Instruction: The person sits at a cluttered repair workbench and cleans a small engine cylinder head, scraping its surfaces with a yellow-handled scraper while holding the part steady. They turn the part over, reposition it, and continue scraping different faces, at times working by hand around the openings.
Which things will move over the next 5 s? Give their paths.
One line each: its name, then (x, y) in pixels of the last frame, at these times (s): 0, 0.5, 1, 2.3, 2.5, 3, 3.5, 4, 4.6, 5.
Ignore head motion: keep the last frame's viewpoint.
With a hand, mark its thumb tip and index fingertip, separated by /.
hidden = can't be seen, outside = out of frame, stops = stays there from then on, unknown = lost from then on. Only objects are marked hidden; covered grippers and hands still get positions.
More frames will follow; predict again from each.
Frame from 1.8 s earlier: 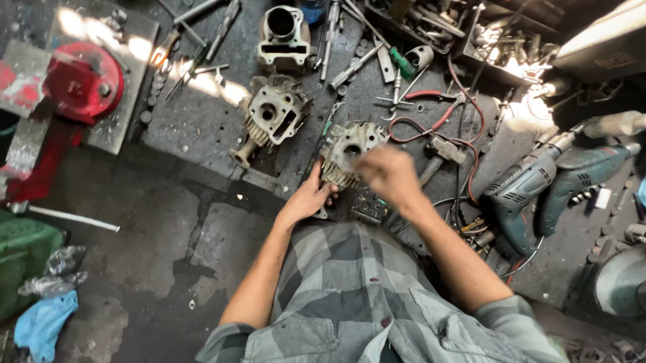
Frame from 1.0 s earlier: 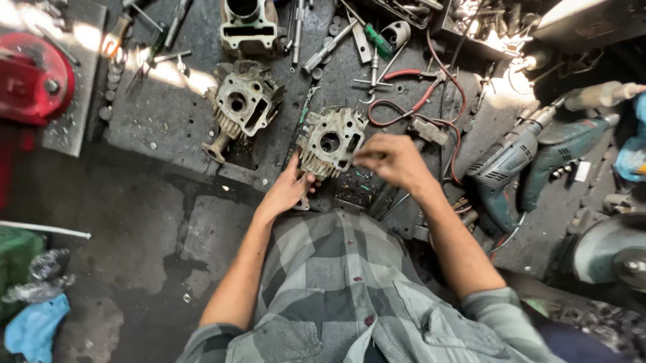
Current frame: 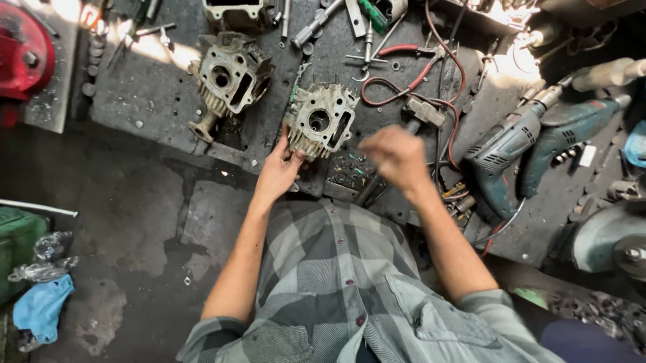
finned metal cylinder head with intake pipe: (321, 120) (322, 124) (323, 121) (326, 114) (327, 116) (326, 91) (330, 97) (330, 98) stops
yellow-handled scraper: (366, 164) (362, 164) (372, 139) (386, 105) (381, 110) (371, 121) (362, 132) (364, 136) (360, 140) (358, 136)
left hand: (305, 152)/(284, 124) (308, 154)/(280, 123) (308, 149)/(280, 119) (314, 141)/(289, 111) (323, 144)/(310, 107) (333, 119)/(307, 76) (339, 123)/(315, 81) (338, 127)/(314, 84) (335, 131)/(314, 87) (334, 129)/(311, 85)
right hand: (373, 153)/(365, 146) (355, 168)/(358, 160) (366, 140)/(372, 133) (381, 115)/(381, 102) (408, 61)/(409, 53) (370, 103)/(369, 102) (343, 124)/(344, 128) (350, 122)/(353, 123) (344, 129)/(347, 127) (339, 130)/(345, 133)

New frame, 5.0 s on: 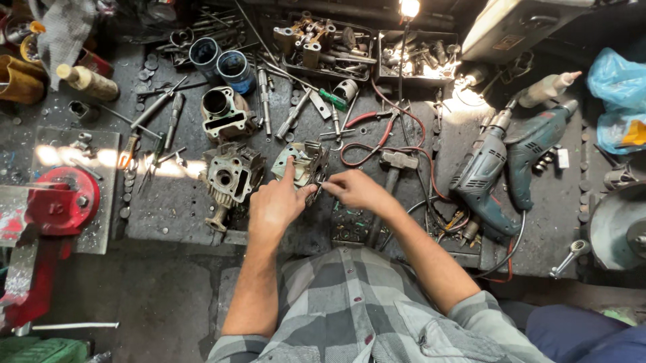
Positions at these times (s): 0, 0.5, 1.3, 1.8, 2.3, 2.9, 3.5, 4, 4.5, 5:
yellow-handled scraper: (343, 188) (348, 181) (360, 198) (353, 198) (363, 191) (341, 196) (346, 185) (354, 194) (353, 181) (360, 178)
left hand: (315, 187)/(287, 156) (314, 186)/(285, 155) (319, 191)/(285, 162) (317, 195)/(284, 164) (318, 199)/(287, 167) (312, 201)/(285, 167) (311, 197)/(282, 163) (311, 195)/(279, 167) (311, 190)/(279, 163) (316, 188)/(282, 161)
right hand: (324, 187)/(331, 188) (327, 176)/(333, 179) (330, 189)/(339, 191) (326, 184)/(333, 186) (339, 181)/(346, 183) (324, 191)/(326, 190) (321, 185)/(327, 183) (321, 181)/(331, 187) (318, 177)/(323, 177) (325, 173)/(339, 174)

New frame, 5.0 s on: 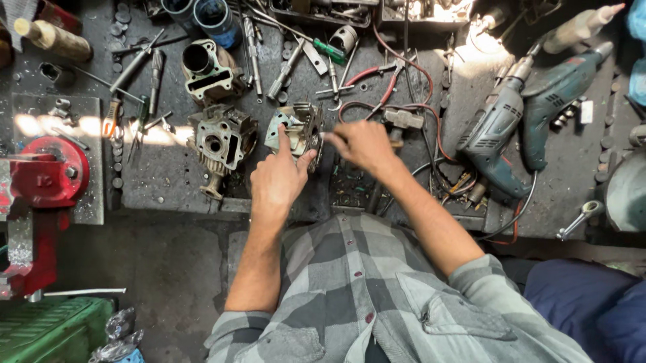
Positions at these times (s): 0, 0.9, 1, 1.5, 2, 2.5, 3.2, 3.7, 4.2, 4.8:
finned metal cylinder head with intake pipe: (297, 130) (297, 128) (298, 130) (298, 127) (295, 121) (283, 114) (303, 157) (298, 156) stops
yellow-handled scraper: (361, 140) (355, 152) (370, 151) (343, 146) (344, 132) (374, 174) (352, 173) (349, 176) (349, 178) (350, 181)
left hand: (314, 152)/(277, 124) (313, 149)/(278, 121) (315, 150)/(279, 122) (315, 148)/(279, 121) (291, 98)/(267, 107) (260, 139)/(225, 99) (318, 123)/(304, 95) (314, 136)/(304, 110) (311, 139)/(312, 125) (312, 140)/(317, 132)
right hand: (324, 136)/(339, 136) (334, 155)/(336, 150) (336, 142)/(352, 144) (325, 145)/(331, 146) (324, 134)/(334, 143) (358, 162)/(355, 173) (333, 168)/(337, 165) (326, 172)/(330, 167) (329, 174)/(334, 167) (329, 175)/(336, 169)

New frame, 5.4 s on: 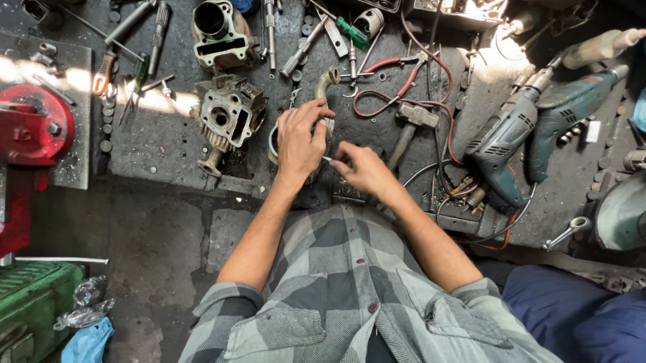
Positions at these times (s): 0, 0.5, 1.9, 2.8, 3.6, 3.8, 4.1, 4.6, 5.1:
yellow-handled scraper: (354, 169) (358, 166) (357, 170) (351, 167) (349, 176) (363, 164) (354, 165) (363, 149) (361, 158)
left hand: (322, 122)/(329, 115) (323, 124)/(330, 116) (318, 121)/(328, 116) (311, 125)/(326, 115) (310, 126)/(325, 119) (310, 126)/(327, 120) (309, 128)/(325, 124) (308, 125)/(324, 121) (304, 126)/(320, 119)

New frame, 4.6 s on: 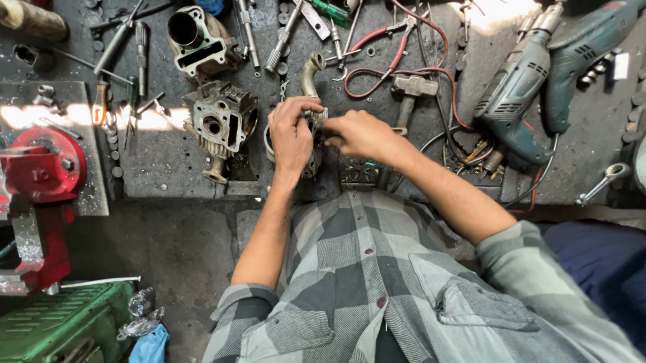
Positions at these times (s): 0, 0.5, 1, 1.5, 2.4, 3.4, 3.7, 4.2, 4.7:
yellow-handled scraper: (363, 131) (363, 141) (355, 159) (351, 157) (352, 158) (353, 157) (358, 146) (367, 136) (355, 153)
right hand: (334, 148)/(334, 138) (338, 156)/(332, 144) (335, 156)/(341, 153) (328, 153)/(335, 148) (329, 153)/(337, 151) (328, 153)/(337, 149) (327, 155)/(328, 141) (332, 149)/(337, 136) (342, 182)/(348, 174)

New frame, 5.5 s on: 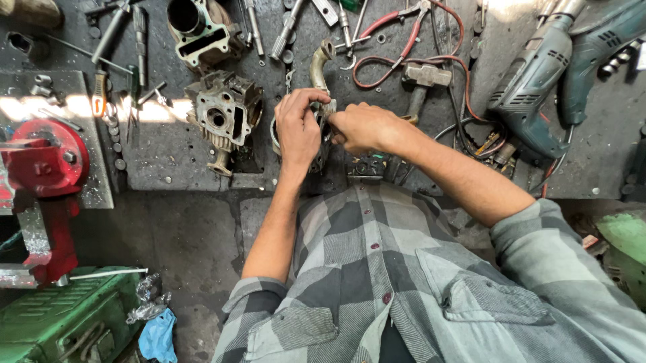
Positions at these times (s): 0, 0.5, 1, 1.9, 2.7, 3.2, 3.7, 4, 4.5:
yellow-handled scraper: (372, 122) (382, 127) (375, 147) (380, 135) (368, 157) (366, 162) (381, 144) (371, 157) (370, 143)
right hand: (340, 143)/(341, 130) (342, 137)/(350, 126) (338, 138)/(351, 131) (345, 119)/(356, 112) (338, 134)/(350, 134) (335, 134)/(344, 140) (353, 109)/(363, 113) (339, 134)/(349, 136) (344, 122)/(355, 121)

